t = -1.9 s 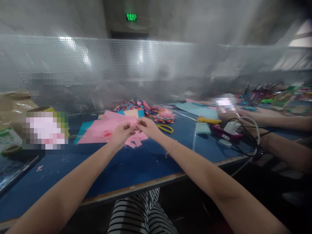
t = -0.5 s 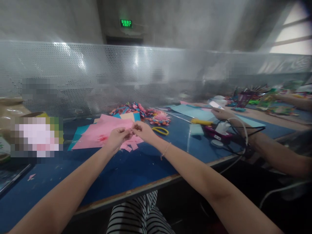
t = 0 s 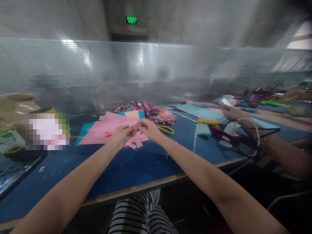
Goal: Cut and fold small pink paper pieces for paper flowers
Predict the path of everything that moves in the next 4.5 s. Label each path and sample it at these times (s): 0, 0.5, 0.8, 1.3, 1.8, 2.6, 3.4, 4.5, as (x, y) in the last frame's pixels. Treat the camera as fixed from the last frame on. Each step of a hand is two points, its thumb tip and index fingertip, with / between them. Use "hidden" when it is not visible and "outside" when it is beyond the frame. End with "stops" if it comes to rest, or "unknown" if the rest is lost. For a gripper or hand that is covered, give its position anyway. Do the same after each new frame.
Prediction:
left hand: (137, 127)/(136, 128) (135, 126)/(136, 127) (135, 126)/(135, 128) (134, 126)/(134, 126) (134, 126)/(133, 130) (135, 128)/(134, 131) (137, 134)/(134, 134) (133, 127)/(135, 128)

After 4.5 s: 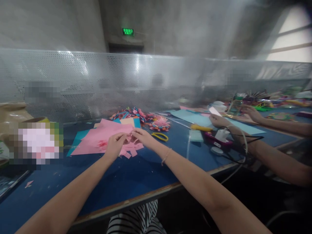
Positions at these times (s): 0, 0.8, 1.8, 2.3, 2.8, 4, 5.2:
small pink paper piece: (129, 135) (130, 137) (125, 136) (124, 136) (122, 131) (124, 131) (123, 135)
red-handled scissors: hidden hidden (148, 139) (148, 135) (142, 134) hidden (145, 131)
left hand: (128, 136)/(130, 136) (130, 137)/(129, 137) (127, 136)/(124, 134) (127, 135)/(122, 135) (123, 130)/(120, 131) (125, 130)/(120, 132) (127, 135)/(124, 135)
right hand: (131, 134)/(131, 136) (130, 139)/(131, 139) (149, 139)/(151, 135) (149, 139)/(152, 132) (136, 134)/(137, 136) unknown

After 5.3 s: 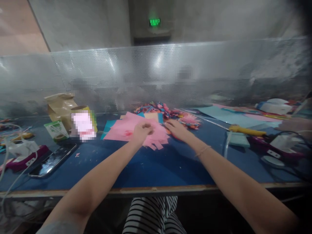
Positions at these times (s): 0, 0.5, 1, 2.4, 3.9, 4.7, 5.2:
small pink paper piece: (151, 127) (156, 127) (156, 128) (158, 129) (158, 126) stops
left hand: (155, 127)/(152, 127) (156, 130)/(155, 126) (157, 130)/(154, 126) (156, 130)/(157, 128) (157, 128)/(156, 124) (160, 128)/(159, 124) (158, 127)/(155, 125)
right hand: (165, 125)/(165, 127) (157, 129)/(158, 128) (156, 130)/(158, 130) (157, 132)/(156, 132) (158, 128)/(158, 130) (158, 126)/(162, 120) (158, 126)/(162, 121)

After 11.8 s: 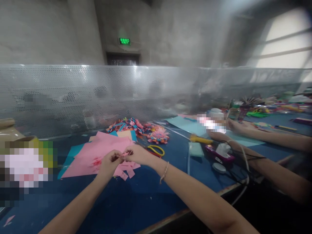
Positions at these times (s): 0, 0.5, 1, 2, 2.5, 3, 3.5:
left hand: (124, 158)/(122, 158) (125, 158)/(123, 156) (127, 157)/(126, 156) (123, 156)/(121, 152) (102, 156)/(104, 156) (99, 157)/(101, 155) (119, 154)/(121, 149)
right hand: (124, 160)/(123, 158) (127, 157)/(126, 153) (127, 157)/(127, 154) (130, 154)/(129, 151) (131, 160)/(133, 159) (134, 157)/(132, 149) (136, 150)/(135, 153)

